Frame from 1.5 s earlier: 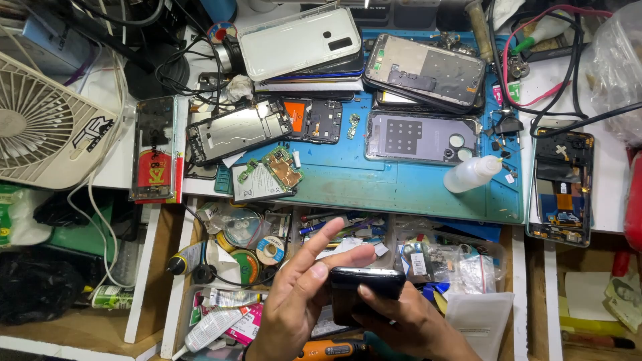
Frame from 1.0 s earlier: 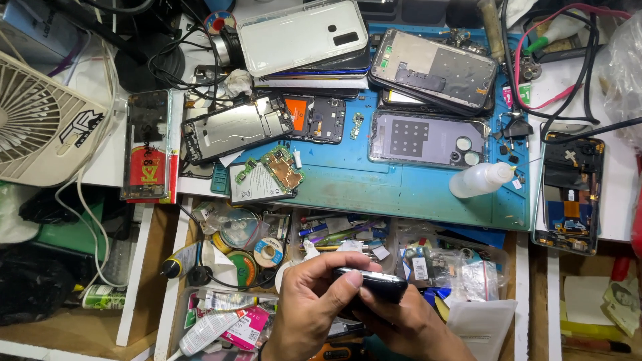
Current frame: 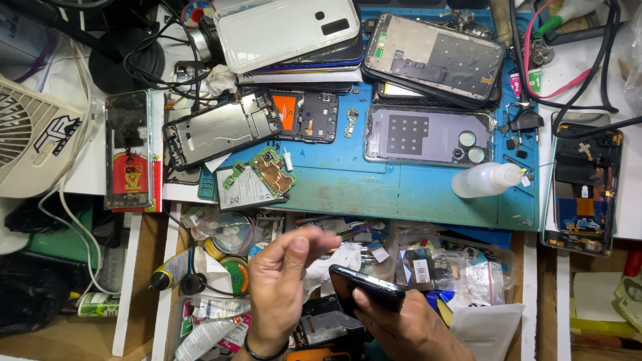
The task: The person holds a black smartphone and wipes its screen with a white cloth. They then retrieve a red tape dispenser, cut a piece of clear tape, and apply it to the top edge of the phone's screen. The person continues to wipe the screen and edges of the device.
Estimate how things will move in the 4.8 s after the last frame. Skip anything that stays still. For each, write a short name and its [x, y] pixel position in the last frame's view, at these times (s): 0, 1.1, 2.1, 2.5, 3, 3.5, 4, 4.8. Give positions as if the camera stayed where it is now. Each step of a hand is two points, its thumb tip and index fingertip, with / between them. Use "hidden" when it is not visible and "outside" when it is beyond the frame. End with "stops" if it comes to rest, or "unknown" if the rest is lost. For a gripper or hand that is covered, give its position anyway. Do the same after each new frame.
black smartphone: [365, 292] [371, 287] [376, 291] [374, 295] [366, 291] [358, 330] [355, 354] [343, 338]
left hand: [301, 244]/[321, 232] [357, 258]/[364, 244] [347, 274]/[370, 265] [341, 277]/[362, 268] [324, 271]/[341, 232] outside/[359, 302] outside/[377, 322] [281, 285]/[305, 268]
right hand: [362, 313]/[361, 292] [360, 327]/[368, 276] [373, 295]/[352, 281] [363, 303]/[357, 301] [362, 319]/[358, 281] [356, 360]/[339, 317] outside/[326, 360] [350, 360]/[325, 323]

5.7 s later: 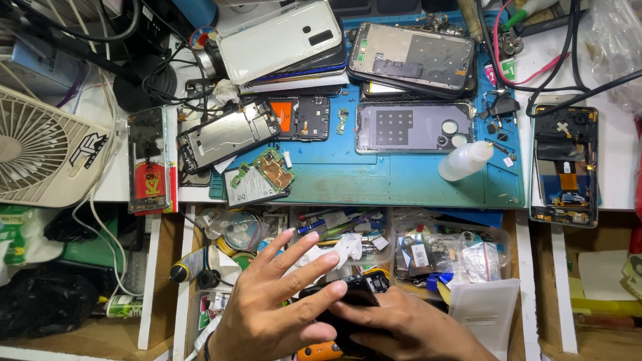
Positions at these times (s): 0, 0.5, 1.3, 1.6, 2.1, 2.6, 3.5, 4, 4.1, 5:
black smartphone: [349, 309] [352, 306] [355, 302] [353, 301] [348, 292] [353, 289] [392, 274] [505, 228] stops
left hand: [332, 339]/[341, 289] [362, 305]/[373, 275] [330, 353]/[351, 276] [341, 340]/[366, 274] [326, 252]/[323, 188] [359, 275]/[345, 200] [289, 245]/[278, 288] [312, 251]/[311, 298] [308, 254]/[327, 276] [340, 271]/[348, 267]
right hand: [346, 335]/[326, 308] [350, 333]/[336, 324] [357, 327]/[337, 297] [359, 329]/[336, 301] [358, 319]/[336, 295] [365, 311]/[330, 297] [385, 299]/[404, 239] [501, 228]/[581, 201] [508, 226]/[581, 202] [491, 230]/[576, 198]

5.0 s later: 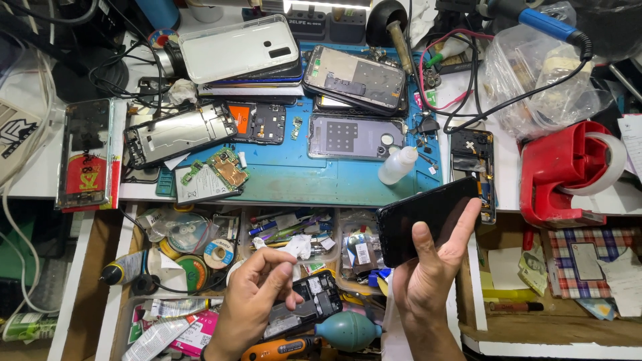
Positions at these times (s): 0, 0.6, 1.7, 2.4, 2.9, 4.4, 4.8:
black smartphone: [429, 222] [431, 234] [392, 244] [381, 242] [359, 252] [356, 252] [346, 255]
left hand: [289, 267]/[297, 264] [298, 266]/[313, 255] [330, 299]/[339, 249] [312, 309]/[324, 256] [294, 231]/[291, 225] [339, 315]/[330, 243] [311, 209]/[293, 154]
right hand: [417, 222]/[478, 200] [400, 243]/[494, 220] [362, 268]/[446, 211] [356, 265]/[429, 209] [338, 281]/[403, 213] [338, 285]/[388, 212] [335, 289]/[380, 211]

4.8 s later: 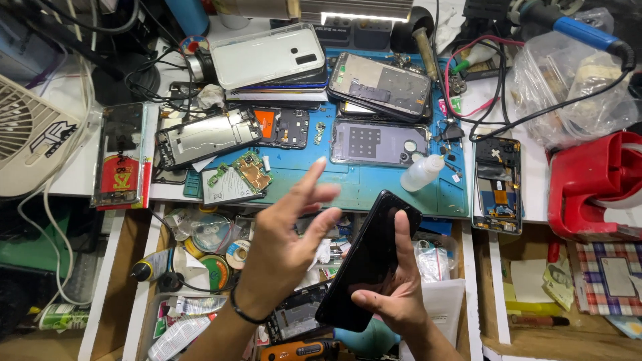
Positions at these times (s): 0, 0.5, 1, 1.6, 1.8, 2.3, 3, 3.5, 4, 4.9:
black smartphone: [368, 261] [384, 250] [379, 250] [379, 253] [383, 255] [372, 273] [362, 267] [365, 275] [380, 256] [373, 258]
left hand: [337, 216]/[321, 161] [350, 327]/[348, 259] [349, 320]/[343, 250] [345, 337]/[344, 266] [349, 348]/[347, 270] [318, 213]/[317, 202] [358, 336]/[347, 258] [329, 207]/[329, 192] [344, 357]/[345, 298] [364, 307]/[350, 242]
right hand: [357, 295]/[402, 218] [362, 278]/[421, 211] [357, 271]/[415, 209] [363, 281]/[416, 210] [365, 286]/[419, 213] [363, 307]/[398, 219] [348, 305]/[387, 226] [360, 308]/[387, 218] [370, 286]/[409, 209] [357, 278]/[397, 218]

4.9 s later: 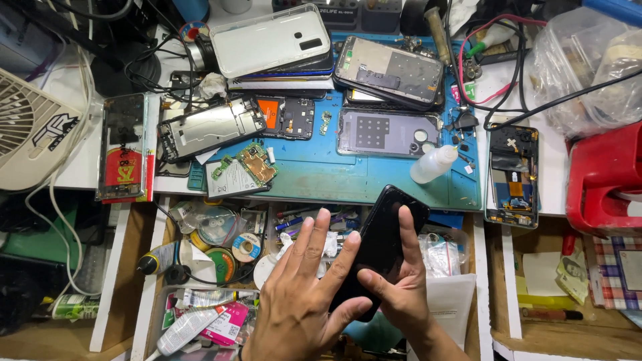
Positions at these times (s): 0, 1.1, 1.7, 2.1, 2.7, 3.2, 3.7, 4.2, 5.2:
black smartphone: [379, 253] [370, 265] [366, 265] [364, 264] [372, 278] [397, 256] [458, 247] [446, 256] [462, 252]
left hand: [370, 304]/[356, 238] [362, 330]/[350, 256] [378, 264]/[363, 194] [376, 273]/[360, 198] [366, 273]/[353, 189] [297, 170]/[288, 138] [412, 306]/[382, 221] [409, 295]/[373, 218] [405, 322]/[389, 255]
right hand: [363, 273]/[405, 211] [359, 288]/[394, 220] [355, 289]/[382, 221] [354, 286]/[380, 219] [369, 303]/[387, 224] [394, 277]/[434, 204] [459, 240]/[518, 229] [430, 255]/[500, 246] [427, 251]/[521, 261]

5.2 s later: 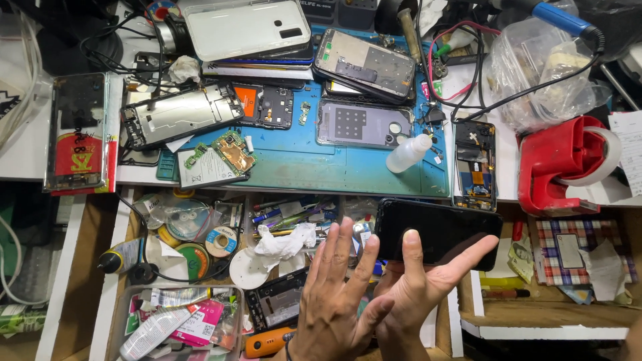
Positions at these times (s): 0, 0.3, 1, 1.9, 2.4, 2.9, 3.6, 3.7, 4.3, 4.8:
black smartphone: [438, 235] [432, 233] [429, 248] [412, 234] [426, 240] [414, 233] [424, 238] [420, 238] [412, 225] [413, 219]
left hand: [391, 302]/[374, 240] [387, 297]/[371, 236] [361, 255]/[359, 235] [356, 256]/[356, 220] [374, 249]/[371, 230] [369, 270]/[364, 227] [384, 288]/[369, 227] [383, 282]/[369, 218] [331, 211]/[337, 184] [375, 241]/[377, 218]
right hand: [408, 235]/[489, 241] [408, 235]/[481, 234] [395, 250]/[488, 249] [403, 236]/[455, 223] [404, 245]/[478, 233] [408, 236]/[456, 223] [399, 240]/[474, 234] [400, 241]/[471, 232] [411, 224]/[451, 215] [410, 218]/[449, 212]

